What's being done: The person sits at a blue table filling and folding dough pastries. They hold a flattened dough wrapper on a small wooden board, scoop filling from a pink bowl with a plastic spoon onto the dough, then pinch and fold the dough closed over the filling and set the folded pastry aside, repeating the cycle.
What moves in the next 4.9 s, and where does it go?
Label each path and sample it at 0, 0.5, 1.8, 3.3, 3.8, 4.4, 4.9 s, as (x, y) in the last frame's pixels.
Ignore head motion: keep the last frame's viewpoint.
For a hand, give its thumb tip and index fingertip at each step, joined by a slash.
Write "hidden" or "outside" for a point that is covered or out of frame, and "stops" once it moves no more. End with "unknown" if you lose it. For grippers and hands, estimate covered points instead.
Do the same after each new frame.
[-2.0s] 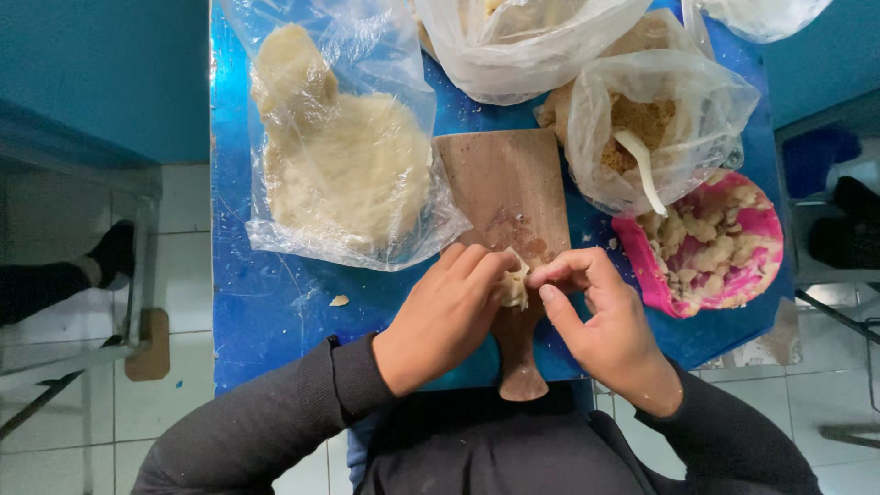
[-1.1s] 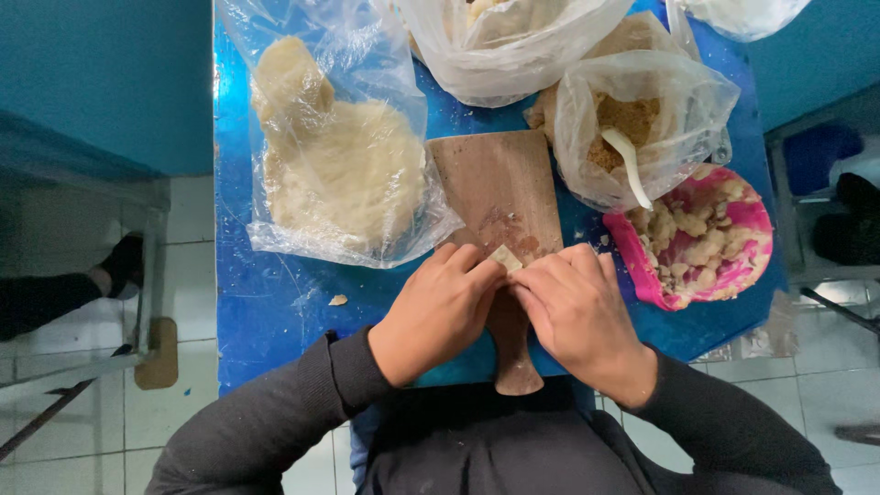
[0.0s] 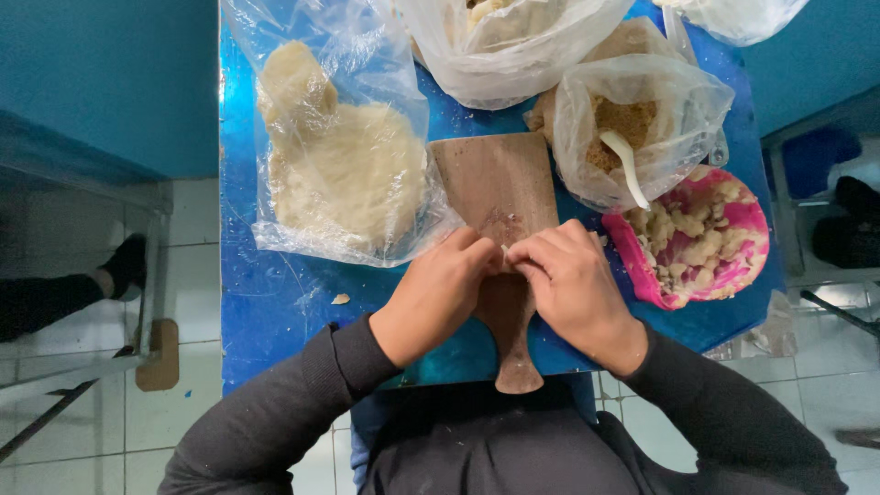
small rolled pastry: (505, 257) (496, 252) (679, 167) hidden hidden hidden hidden
clear plastic bag of dough sheets: (344, 157) (344, 157) (334, 119) (316, 123) (311, 121) (316, 124) (317, 162)
left hand: (484, 271)/(495, 266) (473, 272)/(481, 260) (352, 241)/(352, 207) (313, 122)/(316, 101) (299, 87)/(302, 75) (295, 114)/(256, 61) (318, 242)/(305, 210)
right hand: (522, 265)/(515, 257) (508, 260)/(504, 252) (666, 221)/(731, 212) outside unknown

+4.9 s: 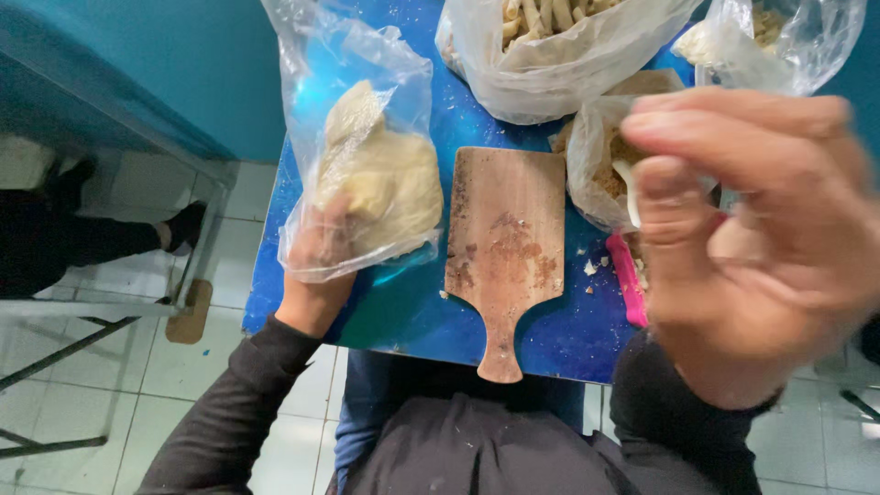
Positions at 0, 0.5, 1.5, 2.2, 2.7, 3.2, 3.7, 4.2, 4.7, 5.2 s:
stack of triangular dough wrappers: hidden hidden (527, 251) (508, 270) (505, 272) (516, 274) (519, 275) (513, 277) (518, 273) (524, 278)
loose dough wrapper piece: hidden hidden hidden (451, 240) (452, 222) (442, 219) stops
left hand: (354, 222)/(349, 191) (355, 242)/(358, 199) (539, 319)/(528, 252) (444, 229)/(459, 213) (452, 243)/(461, 193) (503, 269)/(510, 228) (500, 271)/(512, 239) (495, 270)/(496, 246) (500, 270)/(504, 237) (502, 275)/(509, 238)
right hand: (652, 205)/(721, 142) (410, 283)/(396, 199) (543, 271)/(524, 241) (527, 267)/(520, 232) (531, 273)/(537, 261) (526, 258)/(523, 229) (529, 265)/(532, 232) (524, 266)/(537, 258) (546, 257)/(548, 247) (706, 266)/(727, 211)

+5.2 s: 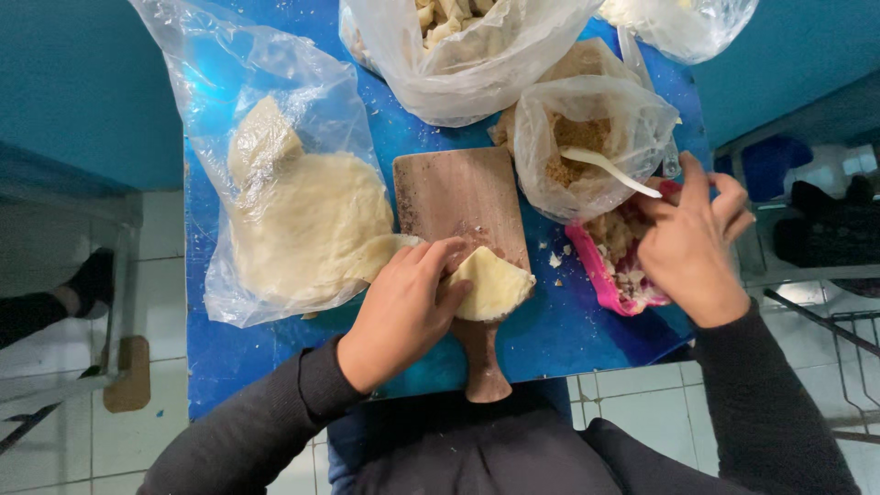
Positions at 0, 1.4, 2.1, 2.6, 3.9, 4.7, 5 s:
white plastic spoon: (608, 168) (608, 168) (608, 168) (608, 168) (564, 253) (587, 161) (593, 169)
left hand: (465, 287)/(464, 246) (488, 316)/(478, 255) (466, 292)/(449, 274) (467, 290)/(452, 275) (466, 296)/(449, 280) (472, 294)/(470, 265) (485, 295)/(480, 265)
right hand: (657, 230)/(667, 171) (674, 263)/(629, 263) (537, 268)/(483, 247) (562, 287)/(537, 277) (628, 253)/(612, 246) (610, 206)/(602, 179) (531, 291)/(536, 279)

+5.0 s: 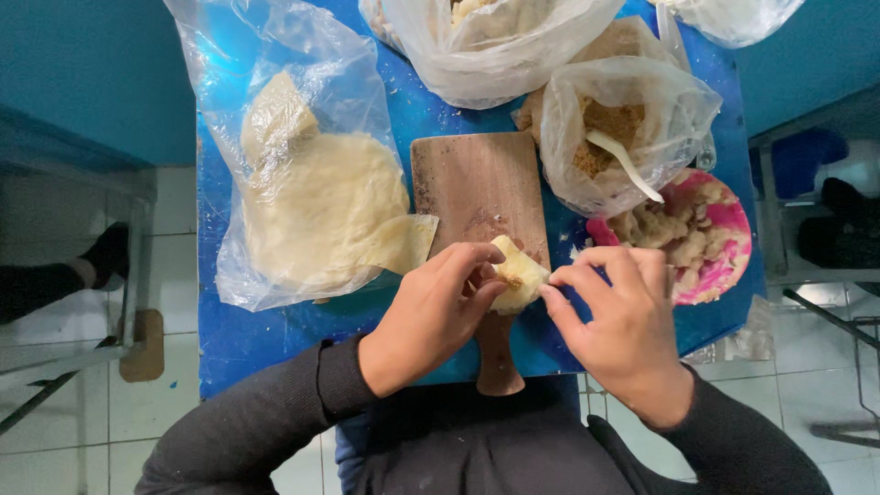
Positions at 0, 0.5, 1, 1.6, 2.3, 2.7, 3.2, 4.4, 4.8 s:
small rolled pastry: (513, 274) (509, 271) (508, 267) (504, 262) (504, 261) (501, 256) (502, 249) hidden hidden
left hand: (500, 288)/(497, 256) (488, 296)/(506, 262) (491, 305)/(499, 283) (492, 284)/(496, 278) (480, 287)/(496, 279) (472, 287)/(491, 272) (473, 278)/(483, 261) (482, 279)/(481, 270) (486, 275)/(483, 266)
right hand: (548, 285)/(555, 274) (533, 295)/(540, 284) (529, 302)/(525, 285) (529, 287)/(515, 266) (521, 285)/(517, 275) (518, 273)/(511, 262) (524, 277)/(504, 250) (731, 222)/(699, 197) (681, 231)/(654, 216)

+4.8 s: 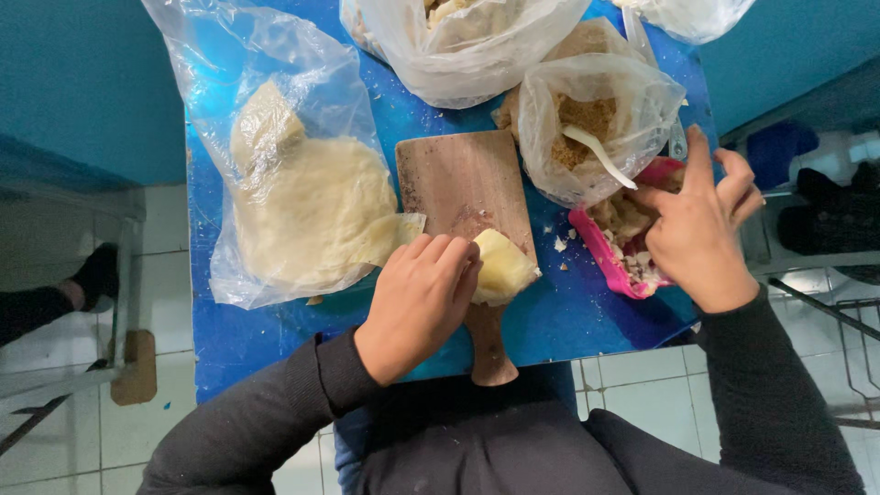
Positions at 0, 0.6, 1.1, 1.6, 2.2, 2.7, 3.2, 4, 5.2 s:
white plastic spoon: (597, 151) (597, 151) (597, 151) (597, 151) (608, 140) (581, 225) (524, 270) (612, 150) (612, 150)
left hand: (476, 268)/(472, 259) (477, 275)/(477, 246) (475, 276)/(465, 239) (478, 274)/(462, 246) (477, 274)/(471, 244) (471, 276)/(468, 239) (473, 274)/(472, 237) (481, 276)/(490, 244) (488, 302)/(486, 280)
right hand: (661, 219)/(634, 206) (698, 232)/(649, 229) (552, 251)/(498, 231) (607, 210)/(610, 169) (651, 142)/(641, 136) (649, 228)/(633, 218) (605, 313)/(572, 283) (616, 206)/(608, 177) (524, 288)/(505, 270)

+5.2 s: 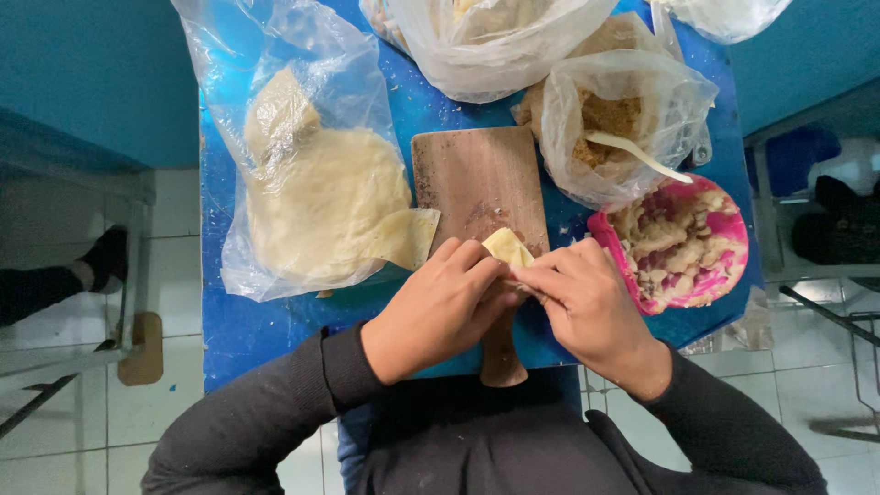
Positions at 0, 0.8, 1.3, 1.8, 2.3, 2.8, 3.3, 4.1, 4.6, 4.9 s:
loose dough wrapper piece: (411, 235) (411, 235) (411, 235) (411, 235) (411, 235) (411, 235) (411, 235) (423, 233) (426, 225) (460, 247)
small rolled pastry: (509, 258) (504, 253) (503, 250) (504, 243) (502, 247) (503, 241) (509, 237) (676, 114) hidden hidden
left hand: (500, 302)/(499, 281) (485, 292)/(505, 276) (484, 288)/(499, 267) (489, 264)/(500, 253) (481, 277)/(498, 264) (483, 267)/(499, 249) (481, 258)/(471, 243) (413, 226)/(431, 200) (411, 232)/(413, 217) (449, 245)/(449, 228)
right hand: (537, 290)/(519, 271) (523, 284)/(515, 262) (519, 262)/(522, 260) (523, 268)/(511, 248) (518, 271)/(515, 258) (525, 269)/(507, 245) (532, 243)/(510, 218) (711, 159)/(712, 122) (745, 148)/(718, 133) (711, 227)/(684, 211)

